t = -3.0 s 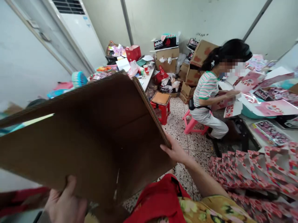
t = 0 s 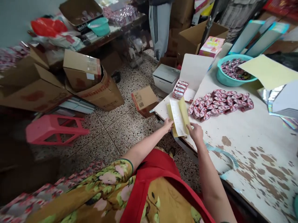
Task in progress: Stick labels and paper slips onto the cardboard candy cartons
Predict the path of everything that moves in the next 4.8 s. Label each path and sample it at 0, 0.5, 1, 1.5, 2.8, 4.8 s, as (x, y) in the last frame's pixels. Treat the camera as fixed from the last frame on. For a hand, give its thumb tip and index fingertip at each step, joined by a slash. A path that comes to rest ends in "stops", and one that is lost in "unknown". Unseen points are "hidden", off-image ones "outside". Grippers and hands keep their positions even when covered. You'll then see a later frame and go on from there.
white printed label: hidden hidden hidden hidden (151, 99) (119, 95)
left hand: (174, 121)/(171, 119) (161, 121)/(161, 119) (135, 108)/(136, 107) (155, 102)/(157, 101) (150, 100)/(158, 93) (118, 92)/(118, 94)
right hand: (187, 125)/(189, 124) (179, 129)/(179, 128) (178, 122)/(184, 121) (175, 119)/(183, 119) (153, 98)/(157, 98) (146, 85)/(152, 85)

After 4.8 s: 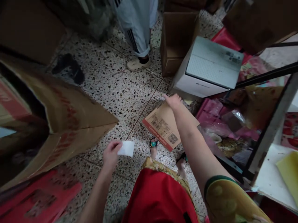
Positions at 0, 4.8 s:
printed cardboard candy carton: (168, 124) outside

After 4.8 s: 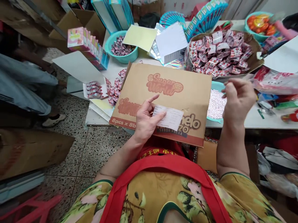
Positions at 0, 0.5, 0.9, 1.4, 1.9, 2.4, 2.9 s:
white printed label: (168, 117) (178, 137) (185, 135) (192, 131) (193, 119) (191, 117) (190, 119)
left hand: (166, 112)/(158, 95) (176, 126)/(172, 119) (179, 123)/(176, 124) (183, 120)/(181, 123) (185, 108)/(183, 111) (183, 107)/(182, 109) (191, 123)/(186, 102)
right hand: (226, 91)/(226, 86) (193, 134)/(192, 137) (199, 133)/(200, 137) (206, 128)/(207, 133) (206, 117)/(207, 122) (202, 115)/(206, 118) (204, 131)/(209, 116)

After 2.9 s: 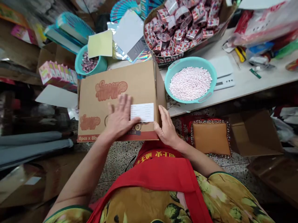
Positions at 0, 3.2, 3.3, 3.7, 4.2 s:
printed cardboard candy carton: (120, 101) (108, 99) stops
light blue sticker strip: hidden (110, 124) (111, 123) (100, 129) (96, 129)
left hand: (142, 118)/(134, 97) (117, 136)/(115, 135) (118, 134)/(118, 134) (104, 137)/(107, 135) (99, 136)/(102, 135)
right hand: (154, 122)/(158, 105) (138, 136)/(142, 138) (131, 139)/(135, 137) (104, 139)/(109, 138) (99, 137)/(102, 138)

